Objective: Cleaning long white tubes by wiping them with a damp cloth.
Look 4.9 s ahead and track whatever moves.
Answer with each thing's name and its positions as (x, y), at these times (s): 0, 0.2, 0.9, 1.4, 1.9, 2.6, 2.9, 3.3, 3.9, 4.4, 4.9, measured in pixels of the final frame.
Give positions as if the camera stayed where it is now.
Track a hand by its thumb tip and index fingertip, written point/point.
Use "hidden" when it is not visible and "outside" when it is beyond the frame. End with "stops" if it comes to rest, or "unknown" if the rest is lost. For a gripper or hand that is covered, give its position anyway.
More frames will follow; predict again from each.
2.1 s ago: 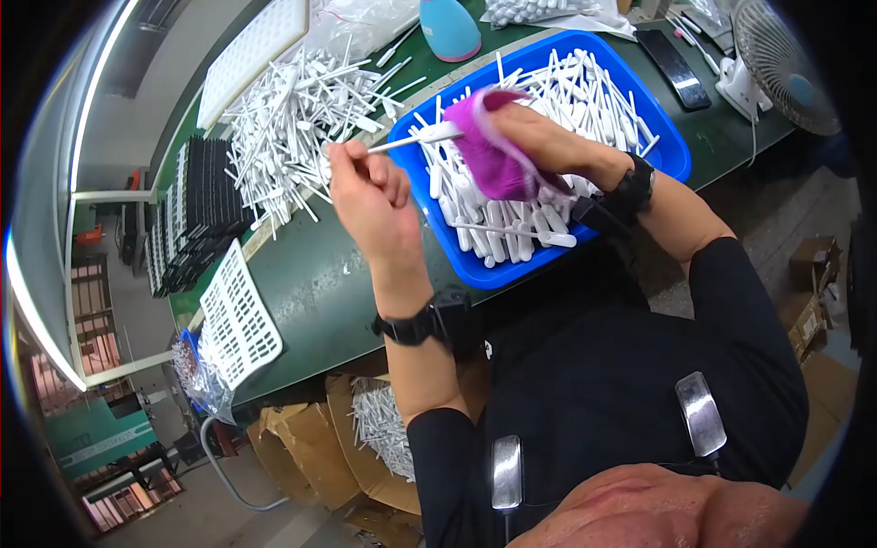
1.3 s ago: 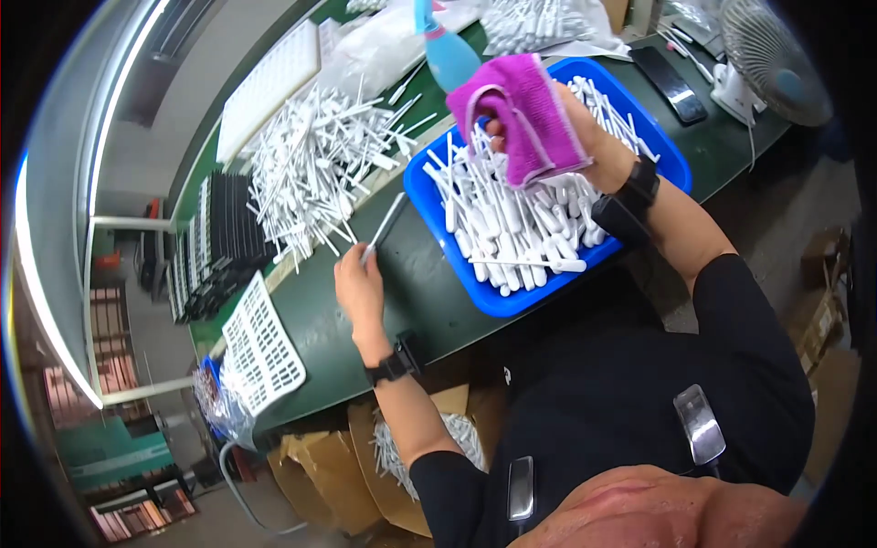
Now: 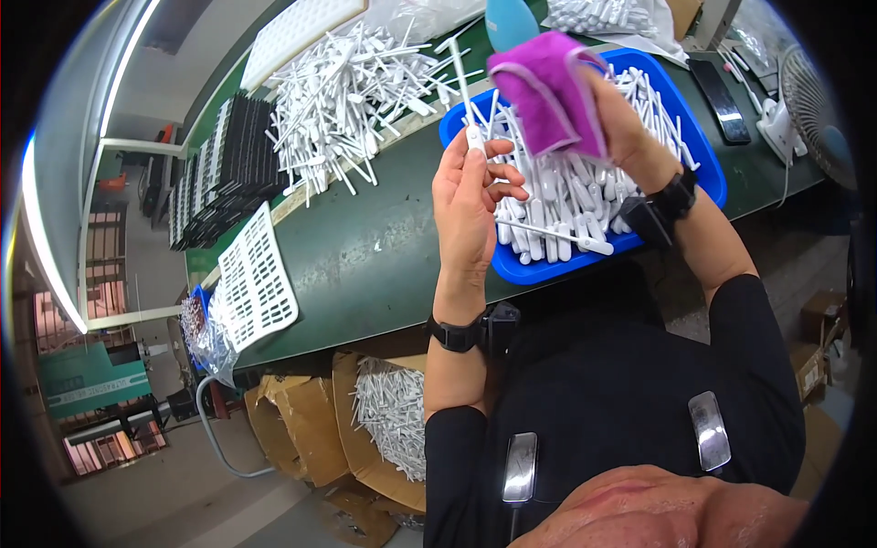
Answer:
magenta cloth: (551, 93) (483, 126) (438, 159) (433, 169) (658, 57) (599, 85) (600, 87) (599, 90) (570, 98) (470, 154) (447, 162)
long white tube: (467, 104) (492, 117) (413, 187) (396, 203) (574, 102) hidden hidden hidden hidden hidden hidden
long white tube: hidden hidden hidden hidden hidden hidden (400, 143) (436, 140) (452, 157) (499, 234) (460, 221)
left hand: (473, 144)/(490, 140) (522, 164)/(522, 165) (392, 189)/(416, 198) (318, 240)/(353, 226) (574, 92)/(590, 105) (409, 148)/(395, 159) (407, 164)/(401, 171) (435, 163)/(457, 161) (448, 179)/(470, 179) (493, 247)/(513, 261) (449, 221)/(473, 234)
right hand: (571, 61)/(529, 75) (500, 107)/(483, 130) (443, 168)/(442, 195) (434, 158)/(419, 175) (687, 52)/(654, 46) (619, 59)/(593, 64) (621, 61)/(594, 65) (617, 65)/(591, 75) (582, 87)/(561, 105) (457, 120)/(430, 142) (436, 142)/(425, 171)

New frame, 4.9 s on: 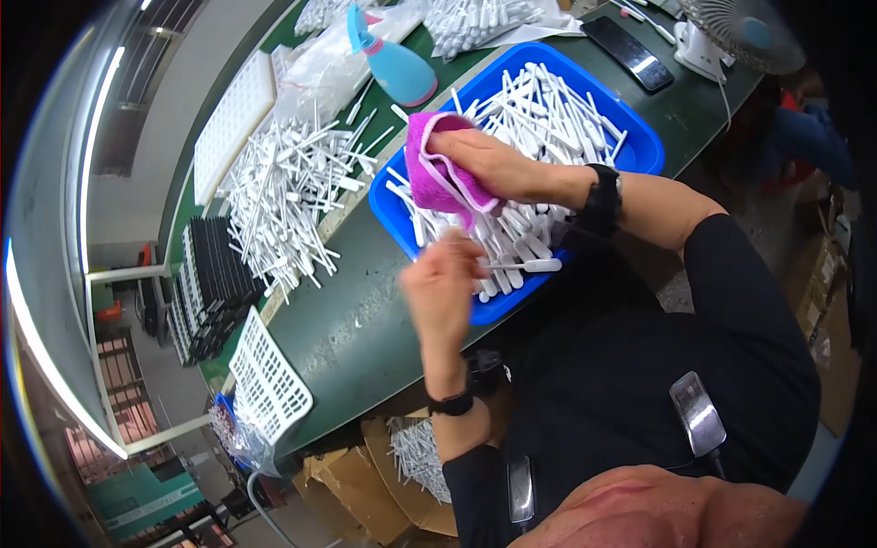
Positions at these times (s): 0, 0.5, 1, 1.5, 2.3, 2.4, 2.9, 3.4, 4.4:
magenta cloth: (441, 167) (414, 322) (387, 376) (401, 289) (338, 374) (341, 373) (341, 369) stops
long white tube: (455, 226) (348, 317) (372, 383) (398, 325) (437, 188) (437, 182) (454, 161) (507, 71) (527, 83)
left hand: (445, 226)/(469, 239) (291, 326)/(306, 313) (361, 443)/(363, 425) (375, 320)/(379, 304) (328, 398)/(327, 386) (330, 396)/(328, 384) (330, 393)/(331, 381) (326, 393)/(328, 380) (321, 386)/(326, 372)
right hand: (430, 147)/(420, 176) (394, 311)/(399, 321) (357, 336)/(369, 367) (413, 335)/(415, 316) (420, 161)/(428, 164) (419, 148)/(421, 148) (432, 152)/(418, 124) (483, 51)/(478, 43) (513, 74)/(503, 59)

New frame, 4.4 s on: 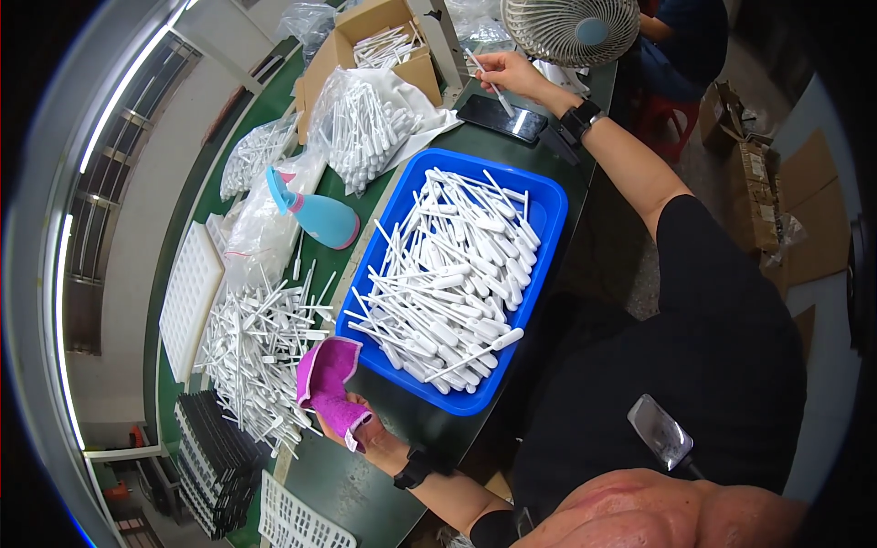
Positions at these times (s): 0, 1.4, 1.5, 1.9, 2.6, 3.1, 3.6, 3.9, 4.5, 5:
long white tube: (491, 84) (479, 87) (478, 87) (475, 93) (471, 94) stops
right hand: (476, 76)/(465, 62) (465, 81)/(454, 79) (464, 81)/(453, 80) (459, 84)/(449, 87) (454, 86)/(445, 89) stops

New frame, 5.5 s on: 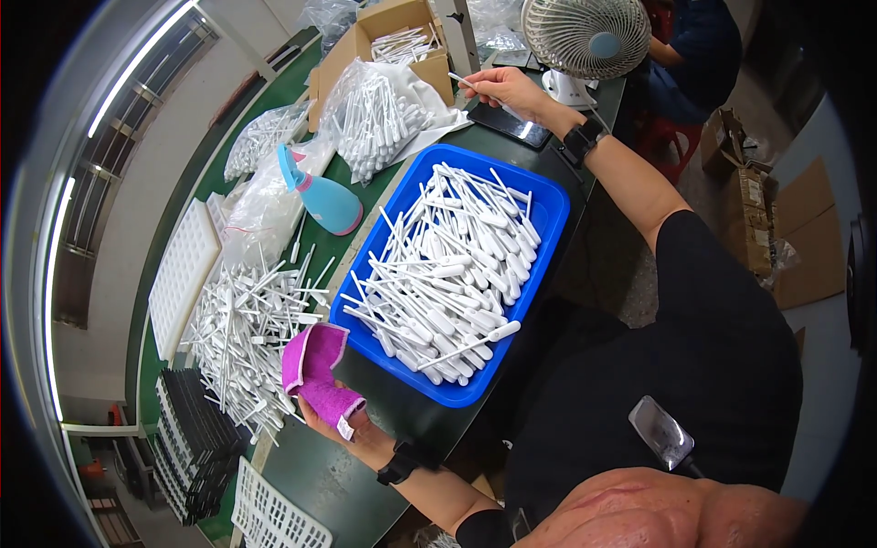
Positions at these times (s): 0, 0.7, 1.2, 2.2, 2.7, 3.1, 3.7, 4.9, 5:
magenta cloth: (317, 373) (317, 373) (316, 374) (316, 375) (316, 374) (316, 378) (389, 357) (447, 167) (447, 175)
long white tube: (486, 95) (484, 93) (479, 95) (477, 103) (482, 154) (499, 192) (516, 194) stops
left hand: (295, 394)/(305, 379) (293, 395)/(301, 378) (293, 395)/(301, 378) (296, 398)/(302, 381) (293, 396)/(303, 380) (293, 399)/(299, 380) (350, 363)/(324, 346) (316, 170)/(300, 163) (311, 170)/(295, 164)
right hand: (471, 85)/(462, 87) (471, 84)/(460, 84) (465, 88)/(455, 89) (460, 81)/(455, 93) (447, 140)/(456, 144) (442, 192)/(437, 186) (384, 277)/(393, 288) (433, 167)/(414, 145) (438, 168)/(415, 151)

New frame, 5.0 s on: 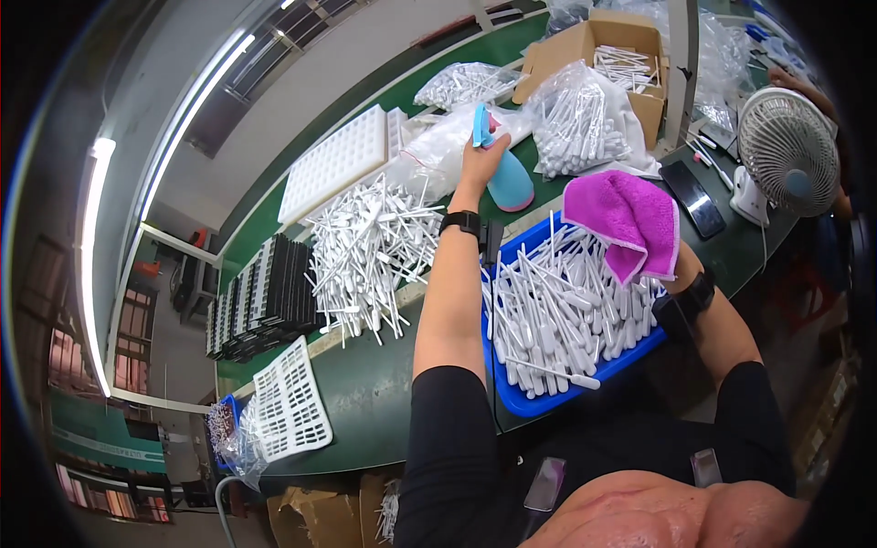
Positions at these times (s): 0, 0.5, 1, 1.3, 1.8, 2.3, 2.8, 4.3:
magenta cloth: (625, 219) (524, 254) (470, 331) (473, 320) (474, 338) (495, 314) (578, 293) (507, 285)
light blue spray bottle: (504, 173) (430, 355) (420, 406) (422, 413) (438, 408) (426, 348) (505, 179) (510, 175)
left hand: (509, 139)/(496, 125) (445, 313)/(441, 271) (439, 359)/(436, 347) (443, 367)/(434, 363) (461, 361)/(450, 359) (443, 285)/(433, 284) (501, 135)/(493, 128) (392, 306)/(401, 296)
right hand: (621, 209)/(610, 182) (522, 216)/(488, 236) (473, 285)/(434, 311) (481, 278)/(443, 298) (476, 296)/(448, 314) (491, 276)/(471, 289) (586, 247)/(555, 245) (512, 243)/(490, 252)

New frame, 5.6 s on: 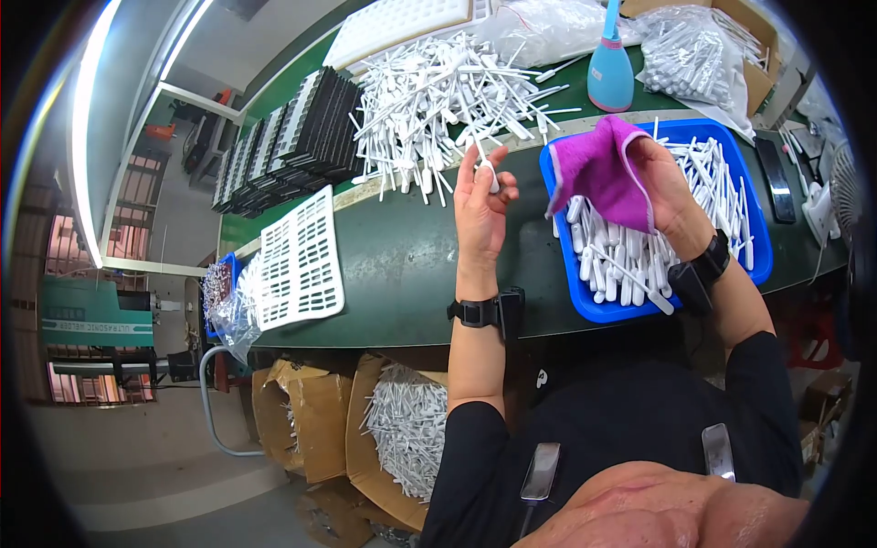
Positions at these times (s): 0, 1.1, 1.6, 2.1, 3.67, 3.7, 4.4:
magenta cloth: (603, 170) (602, 170) (558, 229) (596, 195) (672, 148) (668, 148) (648, 159)
long white tube: (484, 159) (599, 172) (515, 188) (531, 176) hidden hidden hidden
long white tube: hidden hidden hidden hidden (450, 170) (455, 179) (499, 182)
left hand: (484, 168)/(487, 149) (590, 219)/(595, 216) (464, 157)/(484, 158) (529, 167)/(549, 179) (451, 162)/(459, 161) (451, 166)/(461, 162) (496, 197)/(507, 185)
right hand: (626, 131)/(597, 128) (600, 152)/(586, 155) (543, 209)/(524, 214) (590, 181)/(570, 175) (692, 113)/(662, 103) (691, 112)/(660, 104) (669, 116)/(635, 114)

